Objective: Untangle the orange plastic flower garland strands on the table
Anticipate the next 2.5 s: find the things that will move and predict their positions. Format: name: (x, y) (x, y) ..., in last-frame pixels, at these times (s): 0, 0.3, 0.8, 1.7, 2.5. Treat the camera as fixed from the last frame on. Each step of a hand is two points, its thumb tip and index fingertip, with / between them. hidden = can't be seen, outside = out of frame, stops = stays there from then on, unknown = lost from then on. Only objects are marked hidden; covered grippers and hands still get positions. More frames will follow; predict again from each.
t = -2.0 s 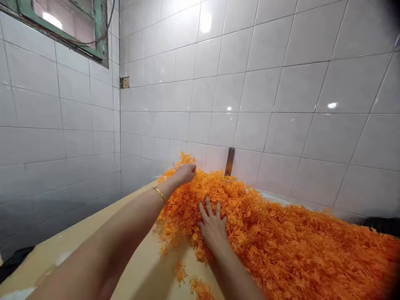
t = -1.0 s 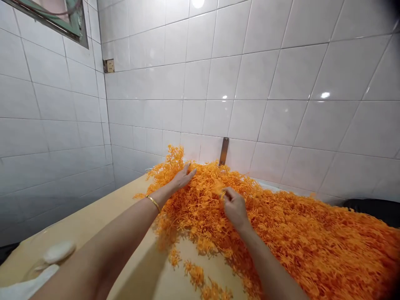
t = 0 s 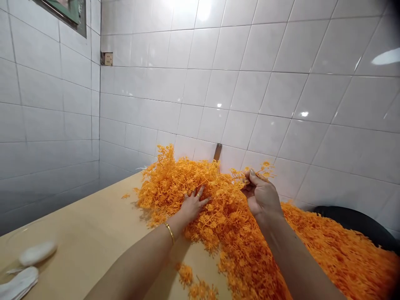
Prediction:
orange plastic flower garland strand: (251, 175) (242, 182) (212, 208) (208, 219) (233, 264)
left hand: (202, 209)/(211, 199) (201, 211)/(209, 201) (185, 180)/(191, 173) (207, 214)/(217, 206) (197, 209)/(196, 192)
right hand: (249, 169)/(250, 174) (243, 180)/(242, 184) (217, 218)/(218, 204) (207, 196)/(203, 191) (238, 265)/(239, 275)

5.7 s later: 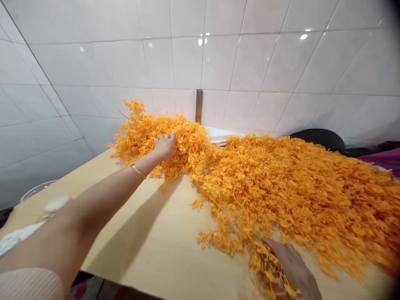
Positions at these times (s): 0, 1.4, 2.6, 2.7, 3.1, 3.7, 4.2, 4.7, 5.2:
orange plastic flower garland strand: (250, 246) (206, 247) (176, 193) (180, 208) (198, 175) (233, 163) (224, 163) (271, 178) (244, 172)
left hand: (179, 152)/(174, 133) (204, 191)/(202, 186) (190, 173)/(190, 172) (190, 193)/(188, 193) (199, 165)/(189, 169) (232, 151)/(232, 155) (188, 136)/(186, 139) (197, 126)/(193, 125) (248, 174)/(245, 146)
right hand: (268, 283)/(264, 243) (233, 275)/(212, 255) (210, 184)/(208, 177) (212, 186)/(210, 176) (228, 168)/(221, 160) (258, 136)/(262, 135) (342, 114)/(330, 118) (336, 110)/(316, 111) (251, 132)/(249, 129)

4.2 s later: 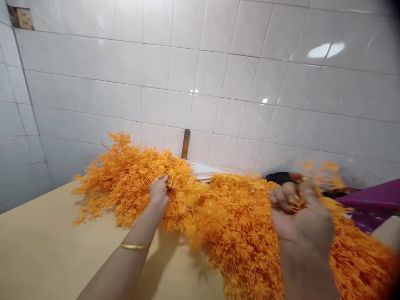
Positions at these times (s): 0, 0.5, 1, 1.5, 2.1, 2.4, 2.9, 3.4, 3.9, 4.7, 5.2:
orange plastic flower garland strand: (206, 212) (254, 245) (226, 229) (192, 238) (193, 227) (194, 228) (193, 225) (199, 226) (198, 227) (200, 227) (203, 228)
left hand: (171, 175)/(168, 178) (180, 170)/(176, 168) (230, 229)/(227, 194) (208, 195)/(205, 196) (206, 184)/(208, 191) (202, 181)/(199, 192) (209, 185)/(211, 194) (209, 185)/(209, 195) (210, 191)/(204, 201) (207, 189)/(208, 203) (212, 197)/(209, 197)
right hand: (301, 178)/(293, 180) (296, 180)/(282, 178) (231, 185)/(229, 180) (235, 184)/(232, 181) (231, 186)/(232, 201) (231, 189)/(228, 198) (239, 184)/(236, 178) (215, 193)/(214, 203) (284, 189)/(285, 195) (222, 192)/(221, 192) (224, 192)/(227, 199)

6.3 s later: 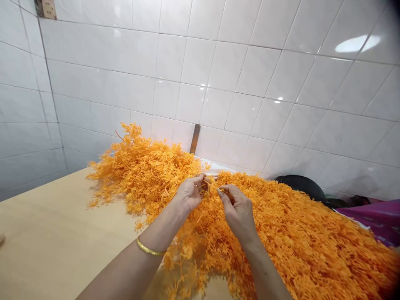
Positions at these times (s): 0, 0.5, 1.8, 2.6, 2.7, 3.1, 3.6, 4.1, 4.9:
orange plastic flower garland strand: (199, 221) (207, 222) (224, 232) (219, 228) (218, 229) (217, 231) (220, 232) (220, 238) (222, 242)
left hand: (205, 175)/(205, 175) (214, 182)/(212, 186) (215, 180)/(215, 184) (219, 189)/(213, 190) (222, 190)/(215, 191) (223, 192)/(218, 198) (224, 187)/(222, 193) (233, 202)/(222, 203) (242, 211)/(229, 211)
right hand: (221, 192)/(218, 195) (227, 189)/(231, 199) (249, 192)/(249, 201) (233, 189)/(230, 191) (228, 189)/(227, 193) (227, 191)/(229, 197) (258, 185)/(256, 192) (238, 191)/(234, 199) (248, 188)/(247, 187)

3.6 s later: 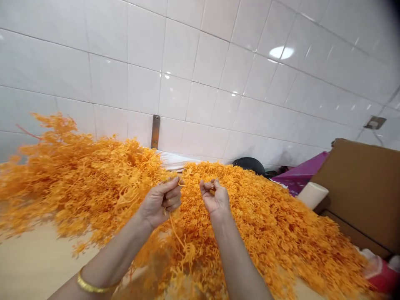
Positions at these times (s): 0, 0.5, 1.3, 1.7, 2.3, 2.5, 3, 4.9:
orange plastic flower garland strand: (178, 225) (178, 231) (180, 234) (176, 234) (181, 246) (183, 255) (169, 222) (167, 220)
left hand: (179, 180)/(178, 186) (190, 192)/(180, 195) (198, 199)/(187, 202) (197, 199)/(189, 206) (201, 215)/(189, 215) (203, 215)/(201, 220) (173, 173)/(176, 175) (183, 188)/(176, 193)
right hand: (213, 172)/(211, 178) (194, 181)/(192, 188) (204, 176)/(205, 174) (191, 181)/(193, 192) (180, 193)/(183, 199) (209, 174)/(210, 181) (180, 190)/(177, 193) (188, 179)/(186, 181)

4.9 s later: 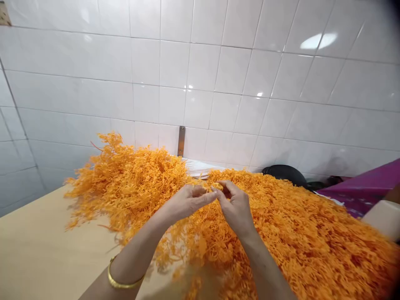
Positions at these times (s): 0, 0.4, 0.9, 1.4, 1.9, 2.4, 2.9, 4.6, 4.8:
orange plastic flower garland strand: (197, 225) (197, 229) (200, 241) (190, 226) (185, 210) (190, 209) (191, 213) (198, 211) (198, 211)
left hand: (211, 195)/(205, 200) (210, 191)/(208, 194) (215, 192)/(214, 202) (182, 169)/(185, 177) (190, 172)/(190, 175) (197, 178)/(197, 188) (198, 181)/(198, 190) (194, 187)/(193, 192) (194, 187)/(194, 191)
right hand: (215, 187)/(213, 188) (216, 187)/(213, 190) (220, 183)/(222, 195) (237, 182)/(240, 179) (196, 205)/(204, 213) (208, 196)/(213, 199) (197, 198)/(200, 203) (268, 183)/(270, 168) (239, 187)/(242, 183)

